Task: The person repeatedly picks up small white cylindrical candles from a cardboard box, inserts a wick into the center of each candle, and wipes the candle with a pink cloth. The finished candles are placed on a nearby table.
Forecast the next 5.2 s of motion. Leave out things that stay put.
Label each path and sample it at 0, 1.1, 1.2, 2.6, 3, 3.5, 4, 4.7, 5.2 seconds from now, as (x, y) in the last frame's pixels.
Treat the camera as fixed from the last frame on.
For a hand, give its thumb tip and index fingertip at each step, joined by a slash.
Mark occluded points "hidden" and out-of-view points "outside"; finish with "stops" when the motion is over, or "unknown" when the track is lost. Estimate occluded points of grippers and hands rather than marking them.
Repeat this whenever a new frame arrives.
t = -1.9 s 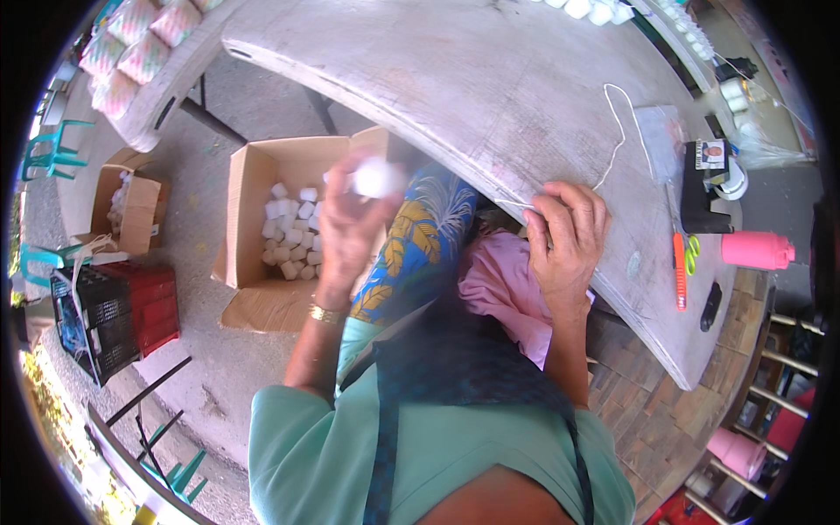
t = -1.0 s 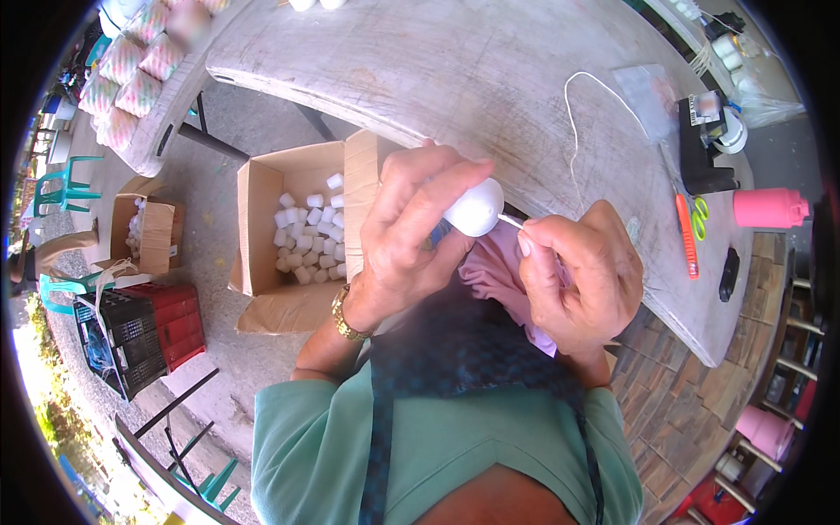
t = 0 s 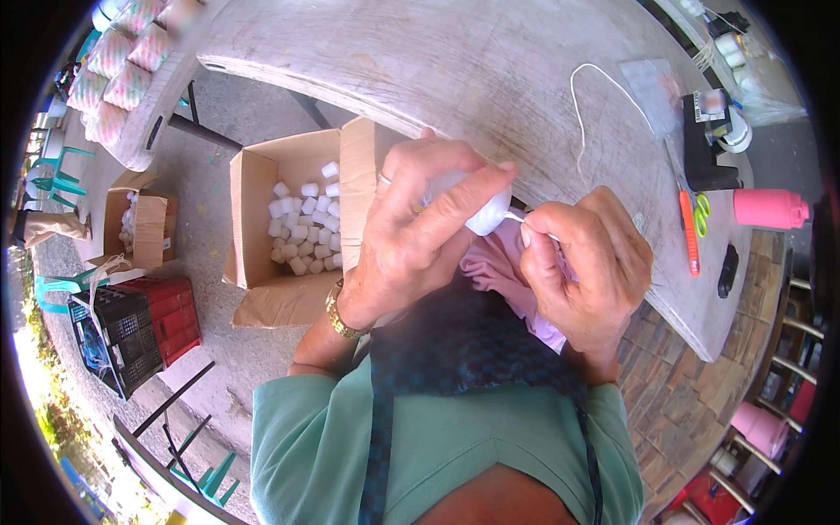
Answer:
small white candle: (483, 210) (461, 209) (451, 192) (478, 202) (476, 199) (488, 204) (498, 209) (515, 194) (528, 220)
white wick string: (572, 87) (574, 87) (572, 87) (558, 86) (554, 83) (556, 85) (564, 99) (597, 156) (583, 142)
left hand: (472, 214)/(506, 169) (515, 241)/(506, 209) (512, 239)/(510, 209) (487, 209)/(433, 95) (484, 202)/(426, 91) (484, 211)/(504, 122) (495, 221)/(527, 143) (512, 165)/(512, 124) (537, 242)/(538, 181)
right hand: (536, 215)/(546, 221) (534, 213)/(544, 209) (530, 215)/(538, 211) (523, 217)/(533, 215) (515, 203)/(528, 203) (535, 212)/(531, 194) (562, 233)/(573, 211) (591, 228)/(606, 206) (562, 209)/(575, 207)

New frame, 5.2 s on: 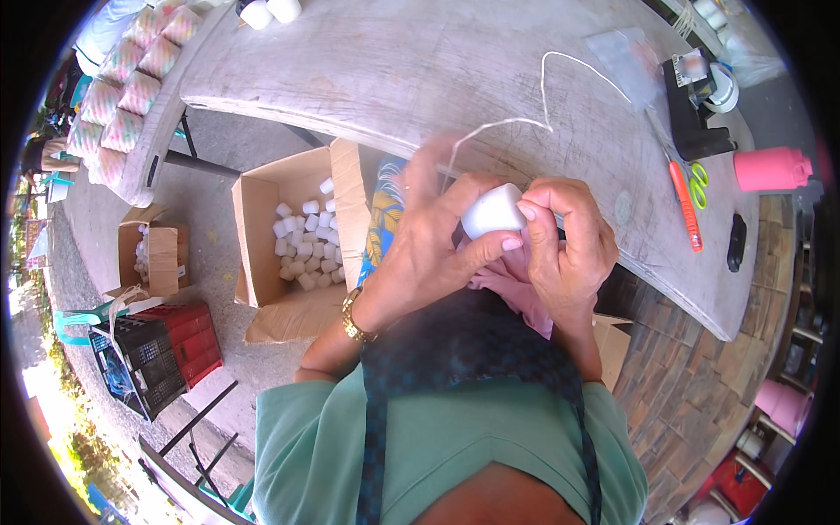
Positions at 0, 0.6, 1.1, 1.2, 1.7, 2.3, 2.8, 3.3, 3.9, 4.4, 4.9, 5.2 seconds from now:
small white candle: (493, 214) (453, 217) (467, 192) (466, 187) (449, 223) (452, 233) (455, 243) hidden hidden hidden (462, 206) (469, 227)
white wick string: (538, 125) (510, 132) (489, 109) (492, 110) (486, 118) (478, 124) (491, 130) (499, 132) (507, 142) (507, 142) (511, 145) (521, 141)
left hand: (507, 236)/(498, 173) (494, 212)/(505, 204) (509, 219)/(515, 198) (510, 225)/(515, 203) (501, 213)/(496, 202) (495, 196)/(498, 182) (492, 192)/(501, 188) (507, 211)/(514, 202) (497, 193)/(496, 196) (500, 165)/(498, 173) (482, 145)/(492, 161) (482, 157)/(498, 181)
right hand: (526, 198)/(536, 194) (568, 181)/(579, 185) (513, 207)/(534, 203) (514, 206)/(532, 202) (512, 208)/(520, 195) (518, 192)/(518, 181) (517, 191)/(521, 184) (521, 197)/(524, 190) (531, 224)/(557, 218) (533, 235)/(547, 229) (534, 230)/(560, 228) (523, 233)/(551, 217)

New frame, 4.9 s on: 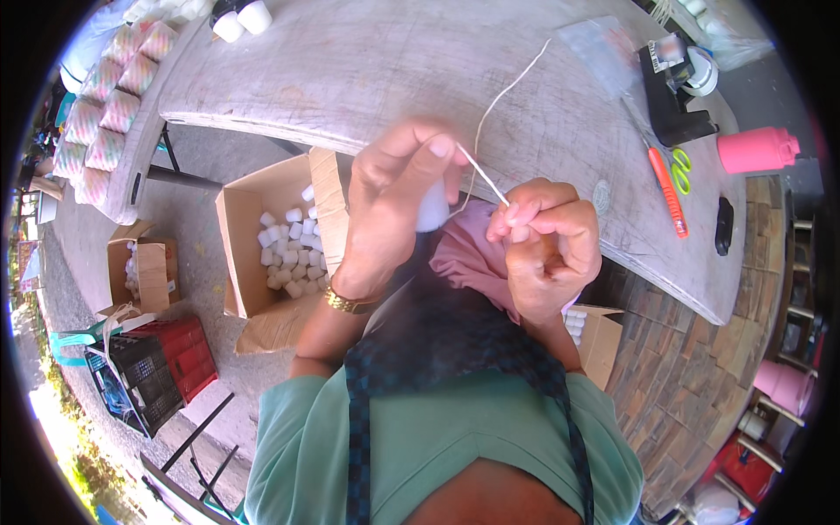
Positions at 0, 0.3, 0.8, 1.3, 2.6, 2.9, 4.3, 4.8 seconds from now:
small white candle: (430, 206) (434, 227) (427, 228) (442, 193) (408, 226) (414, 243) (480, 310) (488, 294)
white wick string: (476, 142) (484, 136) (472, 157) (459, 137) (536, 175) (554, 144) (544, 164) (523, 164)
pink cloth: (472, 256) (472, 256) (472, 256) (472, 256) (543, 268) (530, 253) (494, 215) (473, 202)
left hand: (446, 143)/(459, 159) (442, 155)/(462, 178) (417, 142)/(430, 166) (474, 203)/(415, 99) (398, 198)/(427, 182) (402, 216)/(438, 192) (449, 326)/(516, 289) (438, 285)/(523, 265)
right hand: (505, 225)/(531, 222) (494, 230)/(520, 211) (477, 227)/(495, 225) (487, 207)/(489, 197) (535, 291)/(529, 272) (528, 300)/(527, 271) (580, 241)/(527, 210) (558, 237)/(513, 218)

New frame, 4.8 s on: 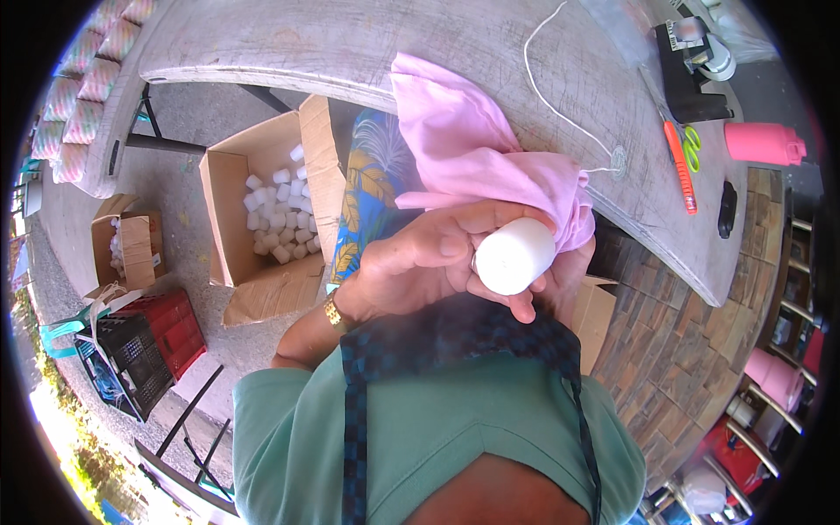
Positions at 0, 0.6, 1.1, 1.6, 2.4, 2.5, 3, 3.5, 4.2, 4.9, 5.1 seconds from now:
small white candle: (514, 256) (503, 247) (499, 272) (451, 233) (435, 7) (442, 13) (423, 16) (426, 19) (434, 31) (443, 31) (443, 30)
white wick string: (558, 114) (556, 105) (571, 108) (562, 98) outside outside outside outside hidden hidden hidden
pink cloth: (486, 157) (483, 156) (481, 165) (477, 204) (507, 235) stops
left hand: (466, 243)/(545, 226) (487, 252)/(544, 229) (480, 287)/(534, 259) (422, 241)/(484, 195) (446, 11)/outside (452, 15)/outside (444, 21)/outside (444, 25)/outside (451, 19)/outside (455, 23)/outside (449, 24)/outside
right hand: (574, 200)/(526, 177) (583, 196)/(531, 174) (589, 232)/(538, 177) (531, 234)/(511, 203) (561, 246)/(563, 238) (514, 264)/(520, 252) (506, 276)/(505, 272) (484, 477)/(470, 452) (498, 335)/(488, 315) (480, 306)/(472, 292) (501, 339)/(490, 318)

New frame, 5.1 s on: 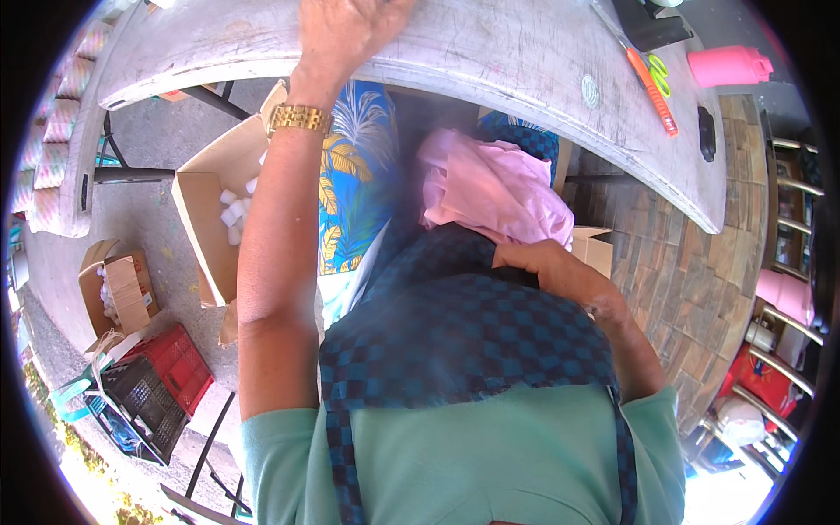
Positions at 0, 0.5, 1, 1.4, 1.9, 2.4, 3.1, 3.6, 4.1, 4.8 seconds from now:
light blue towel: hidden hidden hidden hidden hidden hidden hidden hidden (702, 203) (483, 365)
right hand: (508, 294)/(492, 275) (512, 303)/(491, 279) (506, 282)/(497, 272) (515, 302)/(493, 293) (518, 259)/(491, 253) (491, 268)/(479, 252) (479, 264)/(479, 253) (492, 240)/(491, 229) (792, 210)/(775, 153) outside

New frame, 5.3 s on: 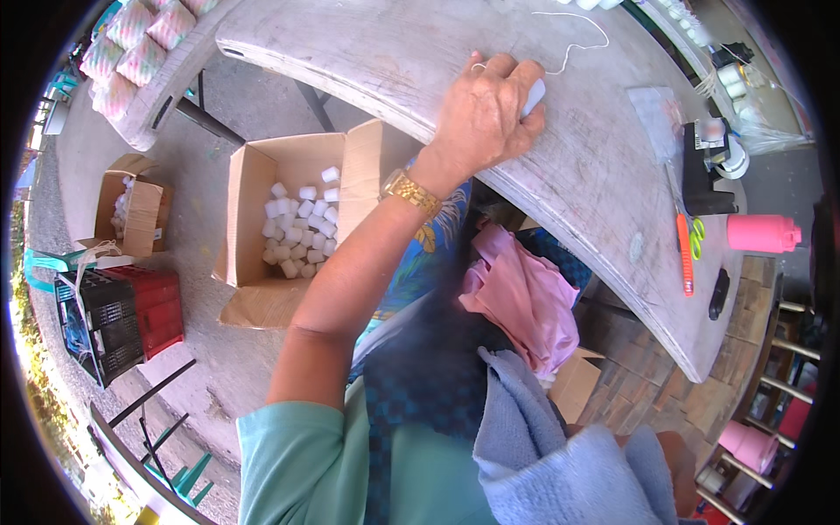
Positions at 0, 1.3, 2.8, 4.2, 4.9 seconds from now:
small white candle: (533, 96) (524, 92) (464, 187) (460, 191) outside
white wick string: (604, 42) (565, 51) (543, 92) (542, 90) (584, 70)
light blue towel: (558, 459) (381, 311) (456, 291) stops
orange utility knife: (684, 244) (684, 244) (522, 179) (516, 203) (677, 221)
left hand: (533, 104)/(534, 78) (532, 103)/(533, 70) (468, 198)/(485, 155) (459, 192)/(480, 157) (504, 2)/outside
right hand: outside (426, 308)/(411, 294) (534, 236)/(534, 181) (500, 223)/(495, 157) (656, 204)/(658, 166)

